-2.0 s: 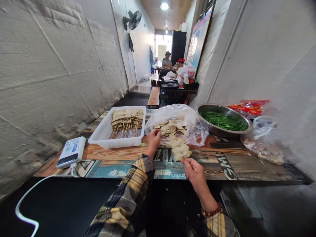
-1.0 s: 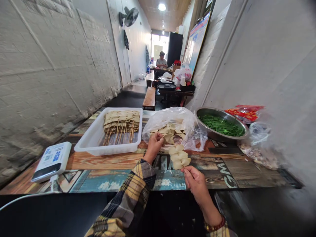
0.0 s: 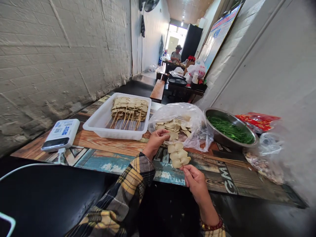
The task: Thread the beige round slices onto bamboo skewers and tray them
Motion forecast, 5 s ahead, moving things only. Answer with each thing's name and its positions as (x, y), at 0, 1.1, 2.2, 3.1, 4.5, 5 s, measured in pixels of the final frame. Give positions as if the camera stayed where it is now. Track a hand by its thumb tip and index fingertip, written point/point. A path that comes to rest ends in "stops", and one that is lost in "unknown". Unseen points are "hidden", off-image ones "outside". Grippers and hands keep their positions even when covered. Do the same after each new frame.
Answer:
beige round slice: (171, 136) (173, 135) (173, 138) (175, 137) (178, 138) (178, 138)
left hand: (172, 136)/(170, 134) (173, 137)/(171, 136) (172, 136)/(170, 137) (174, 137)/(171, 137) (176, 141)/(172, 138) (170, 130)/(175, 135)

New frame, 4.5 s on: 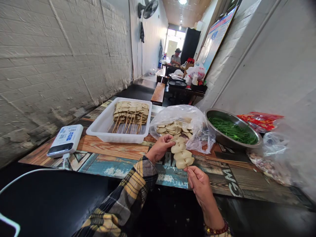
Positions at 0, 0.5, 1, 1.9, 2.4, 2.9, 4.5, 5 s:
bamboo skewer loaded with beige slices: (183, 157) (184, 157) (184, 163) (182, 161) (182, 147) (182, 150) (128, 112) (107, 110)
beige round slice: (179, 141) (180, 140) (181, 144) (179, 144) (179, 132) (177, 136) (123, 102) hidden
left hand: (178, 143)/(174, 141) (171, 132)/(177, 138) (180, 143)/(178, 142) (178, 142)/(176, 140) (184, 158)/(181, 150) (186, 156)/(183, 152) (151, 157)/(152, 155) (150, 161)/(152, 160)
right hand: (188, 168)/(185, 172) (190, 169)/(186, 173) (186, 175)/(182, 176) (184, 172)/(179, 173) (182, 162)/(177, 168) (181, 163)/(177, 168) (141, 131)/(142, 135) (112, 116)/(114, 120)

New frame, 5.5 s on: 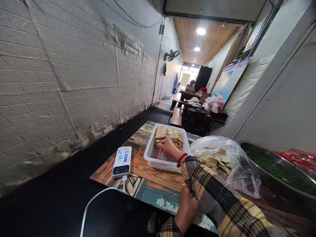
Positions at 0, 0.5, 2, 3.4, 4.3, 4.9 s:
bamboo skewer loaded with beige slices: (161, 136) (168, 135) hidden hidden hidden hidden
bundle of bare bamboo skewers: hidden hidden hidden (276, 223) (290, 228) (299, 231)
single bamboo skewer: hidden hidden hidden (262, 221) (297, 228) (242, 187)
left hand: (206, 192)/(207, 188) (202, 188)/(200, 186) (239, 194)/(239, 193) (242, 215)/(238, 220) (215, 190)/(212, 195) (224, 177)/(224, 179)
right hand: (159, 146)/(161, 151) (220, 158)/(216, 163) (273, 217)/(261, 209) (245, 218)/(247, 223) (274, 204)/(263, 197) (246, 159)/(235, 153)

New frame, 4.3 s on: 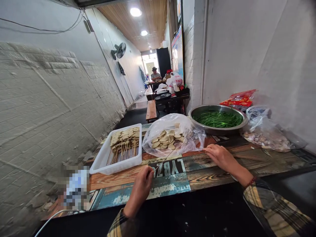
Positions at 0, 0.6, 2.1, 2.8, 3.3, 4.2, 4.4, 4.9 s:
bundle of bare bamboo skewers: (226, 161) (233, 159) stops
single bamboo skewer: (221, 162) (183, 153) (188, 157) (184, 156) stops
left hand: (154, 170)/(153, 176) (166, 154)/(168, 155) (162, 139)/(161, 140) (165, 140)/(164, 141) (165, 140)/(165, 141) (166, 141)/(165, 142) (166, 140)/(165, 143) (163, 139)/(162, 141)
right hand: (207, 153)/(202, 151) (179, 130)/(176, 128) (174, 143)/(171, 144) (172, 148)/(167, 147) (172, 148)/(167, 147) (173, 148)/(169, 149) stops

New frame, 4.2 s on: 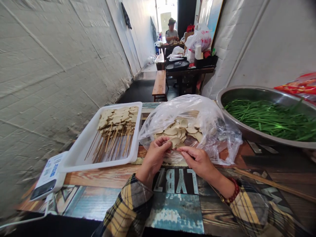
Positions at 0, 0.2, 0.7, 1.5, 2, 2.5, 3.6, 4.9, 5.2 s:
left hand: (174, 142)/(171, 141) (173, 142)/(171, 142) (169, 139)/(167, 139) (172, 142)/(169, 140) (176, 145)/(173, 143) (173, 142)/(171, 142) (174, 143)/(172, 143) (171, 139)/(170, 144) (174, 140)/(171, 148)
right hand: (182, 152)/(176, 151) (182, 153)/(176, 152) (182, 154)/(176, 153) (182, 153)/(176, 152) (182, 152)/(177, 154) (182, 154)/(177, 155) (182, 153)/(178, 155) (179, 153)/(178, 157) (180, 154)/(178, 159)

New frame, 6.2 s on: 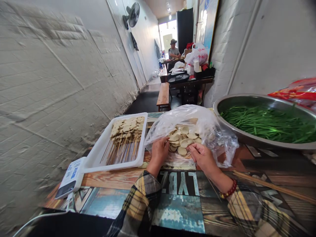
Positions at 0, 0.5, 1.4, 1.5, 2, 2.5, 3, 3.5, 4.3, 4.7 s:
single bamboo skewer: (204, 173) (204, 173) (201, 178) stops
beige round slice: (182, 151) (184, 151) (179, 153) stops
beige round slice: hidden (170, 135) (169, 143) (169, 144) (167, 143) (167, 142) (169, 141) (169, 144) stops
left hand: (168, 142)/(170, 139) (170, 141)/(173, 140) (171, 145)/(169, 143) (171, 145)/(169, 142) (168, 143)/(167, 140) (167, 143)/(166, 140) (170, 144)/(169, 143) (171, 146)/(169, 143) (168, 144)/(167, 144) (170, 145)/(169, 146)
right hand: (188, 146)/(187, 151) (187, 147)/(187, 152) (183, 158)/(182, 163) (183, 158)/(182, 164) (183, 161)/(183, 167) (183, 160)/(182, 166) stops

